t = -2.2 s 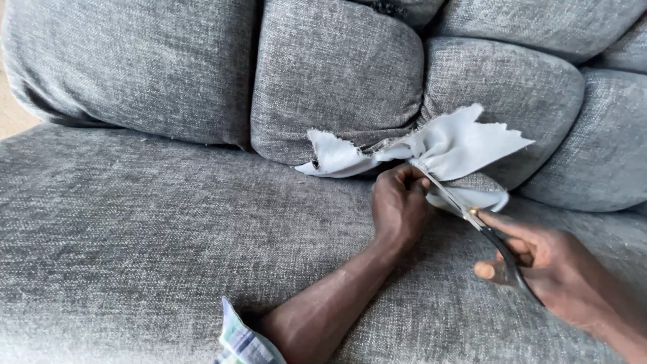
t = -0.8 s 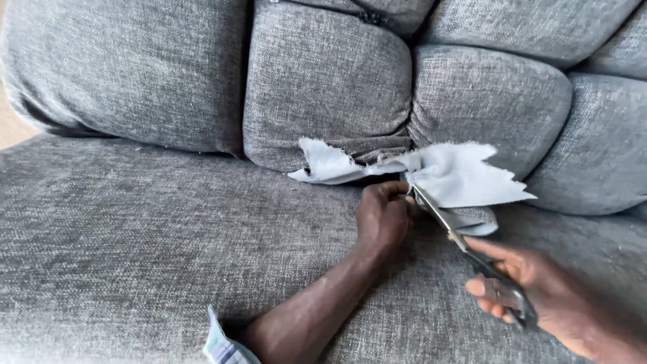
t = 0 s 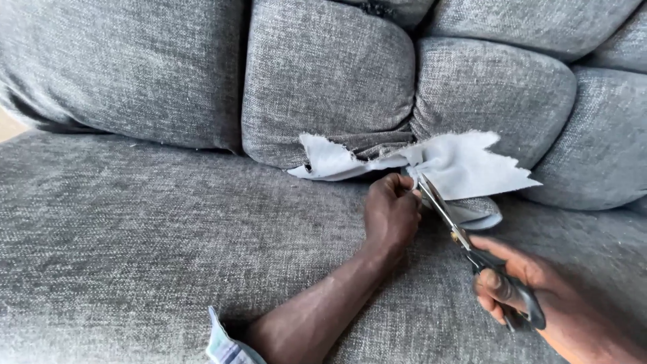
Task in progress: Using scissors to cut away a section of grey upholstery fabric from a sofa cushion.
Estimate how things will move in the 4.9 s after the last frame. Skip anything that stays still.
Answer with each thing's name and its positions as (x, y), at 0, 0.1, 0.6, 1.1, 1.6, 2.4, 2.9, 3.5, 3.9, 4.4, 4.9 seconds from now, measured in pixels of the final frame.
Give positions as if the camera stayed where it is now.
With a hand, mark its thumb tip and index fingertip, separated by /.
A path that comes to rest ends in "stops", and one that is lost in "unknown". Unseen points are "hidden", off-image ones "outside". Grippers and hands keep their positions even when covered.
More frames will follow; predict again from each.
black-handled scissors: (465, 244) (464, 244) (461, 242) (464, 238) (461, 231) (466, 221) (468, 212) (476, 228) (458, 236) (453, 241) (452, 242)
grey upholstery fabric with white backing: (431, 168) (431, 169) (430, 168) (430, 167) (429, 166) (427, 161) (422, 158) (427, 171) (429, 168) (428, 173) (428, 173)
left hand: (412, 201)/(417, 189) (413, 200)/(417, 189) (411, 205)/(419, 190) (410, 201)/(418, 190) (408, 204)/(419, 190) (411, 198)/(419, 192) (409, 190)/(412, 186) (406, 200)/(405, 183) (403, 176)/(407, 175) (409, 190)/(410, 179) (402, 196)/(408, 179)
right hand: (481, 274)/(459, 241) (477, 272)/(457, 238) (468, 259)/(444, 239) (468, 271)/(458, 233) (460, 272)/(464, 225) (483, 267)/(464, 210) (492, 236)/(456, 207) (484, 278)/(471, 222) (468, 276)/(459, 229) (465, 269)/(450, 234) (457, 283)/(454, 236)

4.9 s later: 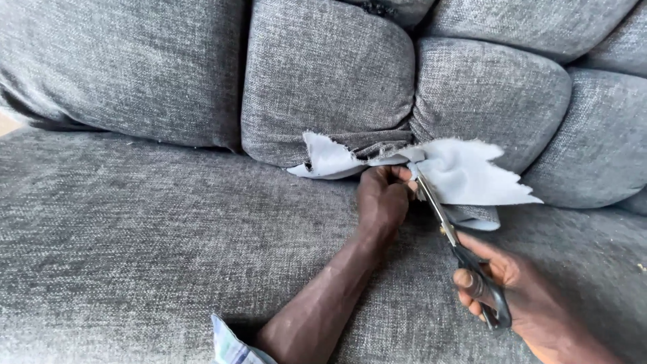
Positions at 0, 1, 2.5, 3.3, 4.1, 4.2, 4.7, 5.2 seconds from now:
black-handled scissors: (453, 240) (455, 223) (481, 144) (486, 273) (458, 249) (455, 247) (460, 254) (462, 246)
grey upholstery fabric with white backing: (430, 172) (428, 168) (435, 177) (441, 179) (429, 172) stops
left hand: (404, 194)/(410, 178) (409, 184)/(409, 177) (415, 187)/(417, 198) (416, 197)/(411, 187) (416, 204)/(420, 195) (416, 200)/(418, 196) (413, 206)/(419, 200) (417, 205)/(419, 199)
right hand: (459, 279)/(454, 233) (446, 266)/(457, 213) (515, 199)/(500, 191) (538, 333)/(476, 265) (469, 267)/(453, 236) (466, 273)/(453, 238) (476, 273)/(456, 242) (471, 266)/(455, 232)

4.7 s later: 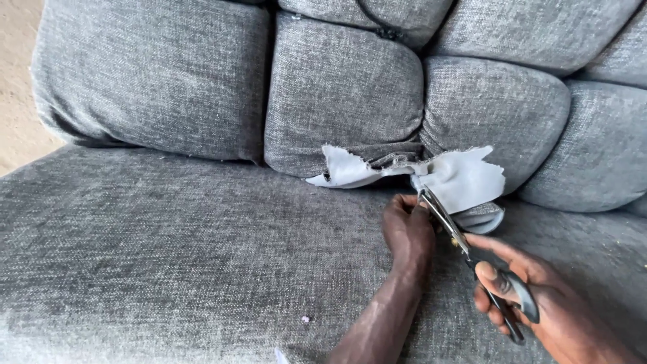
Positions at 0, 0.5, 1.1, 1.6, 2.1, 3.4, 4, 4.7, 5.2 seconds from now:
black-handled scissors: (466, 252) (467, 244) (477, 238) (475, 239) (481, 252) (492, 244) (469, 132) (525, 205) (490, 236)
grey upholstery fabric with white backing: (437, 180) (438, 176) (444, 175) (453, 183) (444, 181) (438, 172) (428, 171) (438, 176) (434, 172)
knotted black cord: hidden hidden hidden hidden hidden hidden (425, 188) (444, 181) (444, 181)
left hand: (421, 209)/(427, 203) (425, 208)/(426, 203) (437, 211)/(441, 212) (437, 229)/(446, 226) (429, 231)/(436, 226) (420, 189)/(425, 186) (415, 191)/(425, 187) (418, 184)/(419, 178) (415, 187)/(416, 179)
right hand: (480, 267)/(462, 241) (475, 262)/(461, 232) (479, 282)/(474, 223) (489, 271)/(473, 235) (492, 279)/(473, 246) (490, 284)/(487, 219) (437, 178)/(457, 144) (528, 267)/(527, 201) (505, 266)/(490, 229)

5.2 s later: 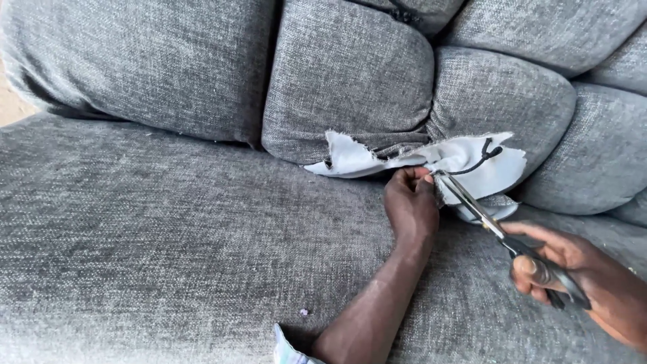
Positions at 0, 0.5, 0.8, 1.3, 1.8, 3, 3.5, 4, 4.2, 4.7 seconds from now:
black-handled scissors: (499, 233) (492, 225) (492, 226) (492, 223) (482, 218) (492, 234) (484, 225) (513, 229) (477, 162) (464, 141)
grey upholstery fabric with white backing: (447, 165) (444, 164) (445, 164) (447, 168) (444, 168) (455, 177) (444, 168) (439, 167) (437, 165) (443, 160)
knotted black cord: (475, 166) (475, 166) (475, 166) (475, 166) (475, 166) (475, 166) (475, 166) (475, 166) (475, 166) (468, 184)
left hand: (426, 180)/(428, 172) (426, 181)/(427, 172) (427, 181)/(429, 173) (436, 193)/(441, 185) (431, 199)/(440, 202) (449, 210)/(455, 211) (430, 196)/(441, 184) (420, 191)/(435, 192) (424, 189)/(435, 190) (444, 190)/(450, 179)
right hand: (516, 264)/(498, 227) (508, 255)/(492, 222) (514, 246)/(490, 223) (517, 257)/(485, 217) (501, 249)/(475, 212) (512, 255)/(491, 229) (499, 251)/(481, 219) (548, 273)/(509, 215) (488, 206)/(483, 154) (460, 178)/(468, 138)

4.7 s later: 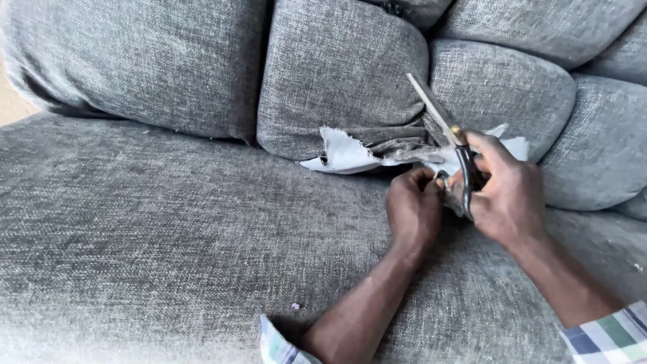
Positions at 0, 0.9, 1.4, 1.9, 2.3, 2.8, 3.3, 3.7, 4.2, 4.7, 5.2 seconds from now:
black-handled scissors: (455, 140) (487, 233) (479, 224) (480, 218) (473, 213) (489, 213) (495, 221) (504, 218) (413, 157) (473, 164) (491, 150)
grey upholstery fabric with white backing: (435, 159) (445, 169) (438, 167) (439, 166) (443, 167) (442, 166) (449, 176) (444, 167) (436, 156) (443, 176) (453, 151)
knotted black cord: (448, 180) (451, 157) (451, 157) (451, 157) (451, 157) (451, 157) (451, 157) (451, 157) (457, 179) (463, 197) (489, 174)
left hand: (437, 188)/(443, 177) (429, 182)/(429, 174) (427, 182)/(428, 178) (429, 186)/(430, 186) (433, 193)/(434, 197) (443, 201)/(450, 205) (449, 215)/(454, 217) (443, 189)/(441, 187) (429, 189)/(440, 189) (421, 181)/(430, 187) (436, 129)/(422, 152)
right hand: (452, 176)/(460, 136) (507, 269)/(482, 245) (489, 254)/(473, 236) (503, 246)/(478, 222) (496, 250)/(475, 205) (488, 245)/(482, 211) (496, 265)/(491, 215) (523, 255)/(506, 216) (463, 185)/(432, 139) (463, 214)/(474, 164) (485, 197)/(488, 148)

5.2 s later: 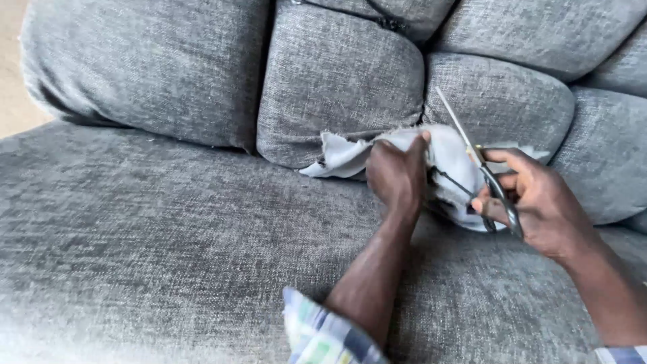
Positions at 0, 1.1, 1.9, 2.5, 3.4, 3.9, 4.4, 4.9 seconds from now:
black-handled scissors: (478, 162) (488, 230) (476, 220) (473, 216) (482, 221) (495, 193) (494, 203) (552, 105)
grey upholstery fabric with white backing: (442, 162) (426, 168) (422, 170) (425, 173) (434, 188) (425, 184) (425, 180) (444, 169)
knotted black cord: (457, 185) (419, 197) stops
left hand: (425, 141)/(412, 162) (428, 191)/(418, 183) (429, 197)/(420, 191) (434, 200)/(439, 205) (456, 225)/(458, 235) (409, 197)/(402, 177) (413, 152)/(404, 158) (414, 132)/(408, 148)
right hand: (472, 208)/(477, 160) (506, 271)/(485, 226) (481, 252)/(472, 215) (484, 250)/(470, 209) (491, 254)/(475, 210) (502, 224)/(487, 198) (539, 250)/(491, 193) (523, 156)/(565, 130)

